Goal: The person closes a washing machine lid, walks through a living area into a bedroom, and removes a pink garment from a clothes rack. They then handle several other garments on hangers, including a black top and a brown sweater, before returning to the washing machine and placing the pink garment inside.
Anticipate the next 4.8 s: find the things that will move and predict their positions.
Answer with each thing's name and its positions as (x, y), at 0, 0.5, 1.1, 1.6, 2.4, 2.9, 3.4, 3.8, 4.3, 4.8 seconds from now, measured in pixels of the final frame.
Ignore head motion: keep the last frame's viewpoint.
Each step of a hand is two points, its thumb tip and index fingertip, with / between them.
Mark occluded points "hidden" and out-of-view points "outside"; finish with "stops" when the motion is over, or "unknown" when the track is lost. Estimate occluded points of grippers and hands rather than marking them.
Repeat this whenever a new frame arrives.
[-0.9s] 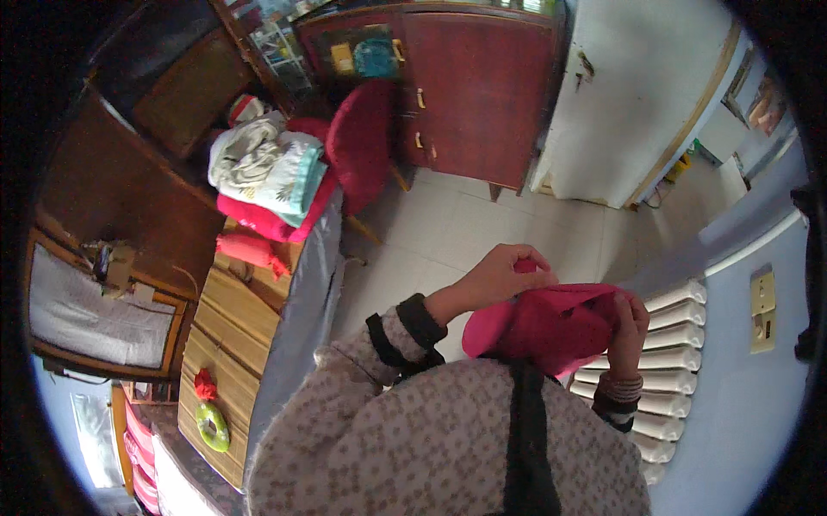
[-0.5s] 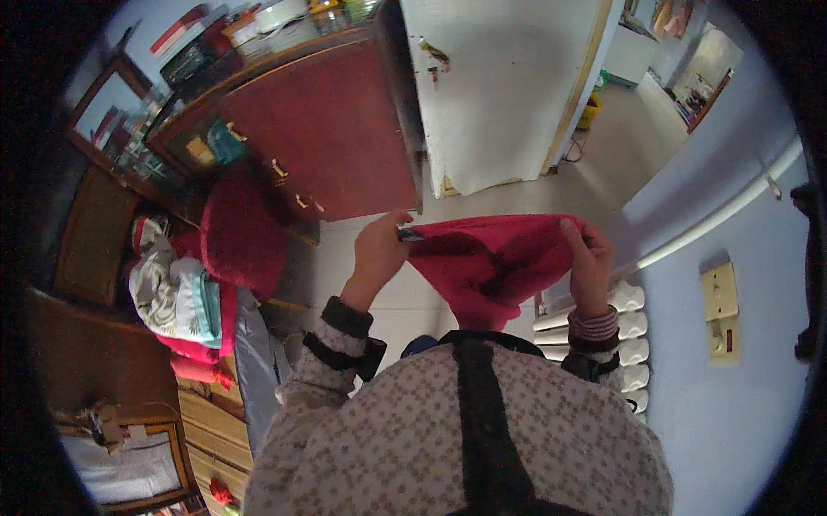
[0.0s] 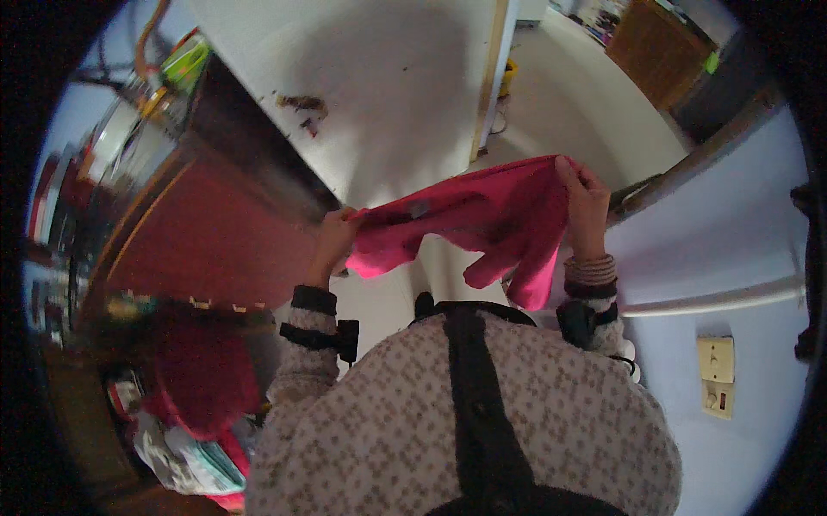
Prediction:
pink sweatshirt: (478, 219) (510, 140) (570, 50) (594, 31) (589, 22) (575, 31) (576, 15) (565, 2) outside outside
left hand: (362, 210)/(362, 215) (494, 62)/(495, 67) outside/(591, 10) outside outside outside outside outside outside outside
right hand: (564, 161)/(556, 164) (637, 124)/(633, 128) (622, 120)/(620, 121) (649, 136)/(645, 141) (611, 61)/(612, 61) (602, 31)/(599, 33) outside outside outside outside

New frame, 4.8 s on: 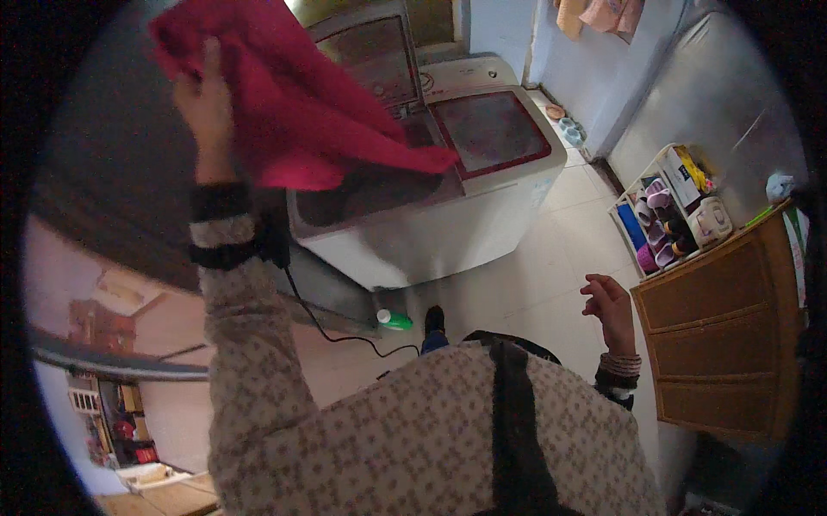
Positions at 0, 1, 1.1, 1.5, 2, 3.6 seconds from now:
pink sweatshirt: (291, 97) (375, 168) (375, 168) hidden hidden hidden
large red-framed washing machine lid: (372, 59) (347, 89) (354, 99) (370, 162) stops
left hand: (220, 52)/(218, 59) (298, 67)/(280, 63) (299, 99)/(285, 95) (360, 241)/(364, 209) (343, 123)/(331, 135) (389, 167)/(376, 159)
right hand: (592, 283)/(586, 278) (562, 181)/(558, 187) (550, 174)/(545, 179) (516, 169)/(513, 175) (555, 183)/(552, 191) (544, 227)/(544, 236)

